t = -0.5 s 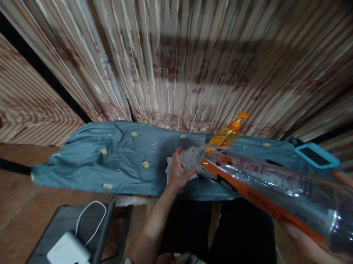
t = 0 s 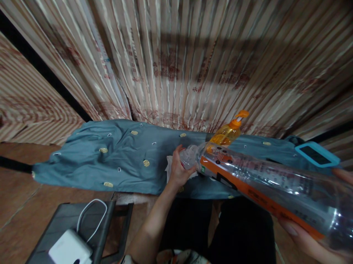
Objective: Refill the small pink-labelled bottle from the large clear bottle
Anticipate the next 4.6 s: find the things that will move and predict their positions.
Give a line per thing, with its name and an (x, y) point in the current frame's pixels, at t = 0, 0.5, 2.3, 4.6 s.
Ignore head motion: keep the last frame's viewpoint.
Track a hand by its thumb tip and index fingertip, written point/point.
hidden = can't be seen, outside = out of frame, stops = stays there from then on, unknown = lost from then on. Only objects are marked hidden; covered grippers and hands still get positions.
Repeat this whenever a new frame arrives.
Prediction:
large clear bottle with orange label: (276, 190) (276, 191) (277, 187) (277, 182)

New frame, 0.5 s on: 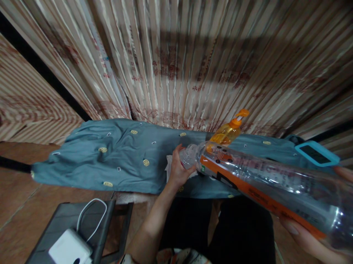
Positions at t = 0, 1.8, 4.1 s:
large clear bottle with orange label: (277, 190) (278, 186) (277, 181)
right hand: (273, 213)/(337, 172) (277, 211)/(338, 159) (276, 204)/(341, 153)

